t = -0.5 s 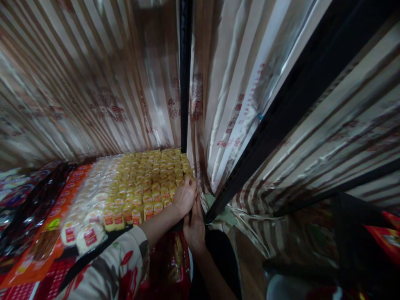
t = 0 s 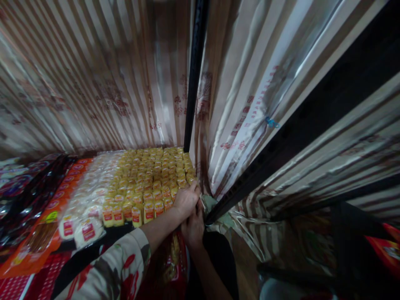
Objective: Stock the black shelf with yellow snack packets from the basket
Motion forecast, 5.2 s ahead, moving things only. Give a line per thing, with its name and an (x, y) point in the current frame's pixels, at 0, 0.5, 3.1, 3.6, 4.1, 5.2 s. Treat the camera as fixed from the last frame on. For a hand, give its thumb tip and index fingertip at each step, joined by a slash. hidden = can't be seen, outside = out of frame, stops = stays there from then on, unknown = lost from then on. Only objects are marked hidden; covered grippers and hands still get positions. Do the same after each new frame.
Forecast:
yellow snack packet with red label: hidden hidden (147, 259) (152, 262) (162, 245) (187, 199)
left hand: (195, 194)/(198, 192) (192, 221)/(197, 215) unknown
right hand: (186, 211)/(190, 198) (189, 213)/(188, 199) (153, 265)/(149, 250) (154, 264)/(156, 257) (171, 253)/(172, 240) (186, 223)/(188, 204)

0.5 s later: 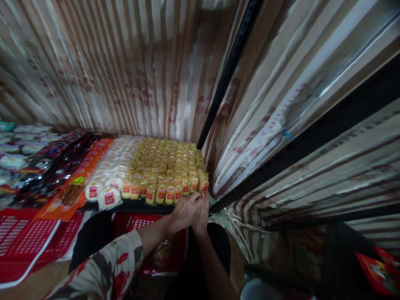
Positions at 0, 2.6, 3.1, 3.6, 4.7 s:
yellow snack packet with red label: hidden (152, 233) (158, 235) (169, 222) (196, 190)
right hand: (195, 202)/(197, 190) (157, 238)/(154, 227) (163, 234)/(162, 231) (177, 229)/(178, 220) (192, 209)/(197, 194)

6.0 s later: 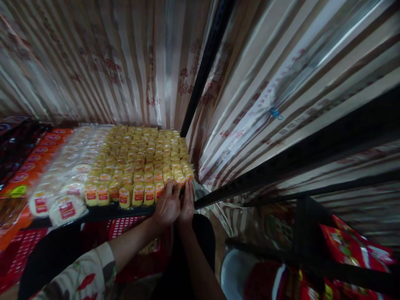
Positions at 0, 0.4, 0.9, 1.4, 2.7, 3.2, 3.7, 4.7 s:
left hand: (178, 197)/(182, 184) (178, 196)/(183, 184) (177, 207)/(183, 196) (148, 247)/(156, 238) (133, 237)/(131, 241) unknown
right hand: (182, 194)/(189, 182) (180, 192)/(188, 181) (178, 201)/(184, 187) (154, 238)/(148, 225) unknown

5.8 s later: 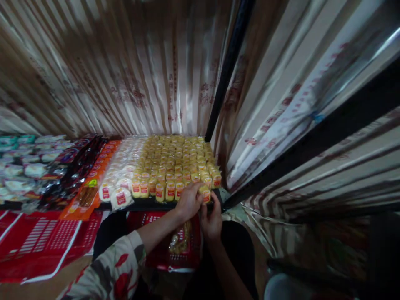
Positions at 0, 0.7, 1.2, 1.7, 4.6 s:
yellow snack packet with red label: (204, 194) (220, 186) (215, 182) (217, 180) (215, 187)
left hand: (201, 195)/(205, 185) (218, 191)/(224, 184) unknown
right hand: (203, 203)/(210, 193) (203, 208)/(217, 196) (202, 204)/(212, 192) (200, 193)/(202, 180) (180, 226)/(178, 230)

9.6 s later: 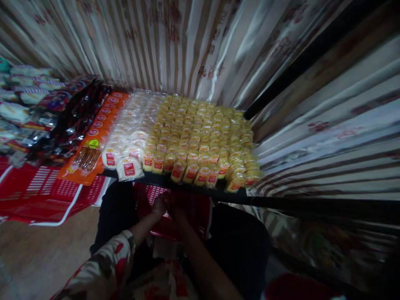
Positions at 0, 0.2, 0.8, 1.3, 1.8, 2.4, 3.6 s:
yellow snack packet with red label: hidden hidden (196, 214) (223, 194) (229, 183) (233, 183) (228, 181)
right hand: (167, 199)/(169, 194) (174, 204)/(173, 203) (202, 223)/(202, 209) (233, 208)/(231, 192) (236, 202)/(235, 186) (241, 203)/(241, 186) (240, 206)/(237, 192)

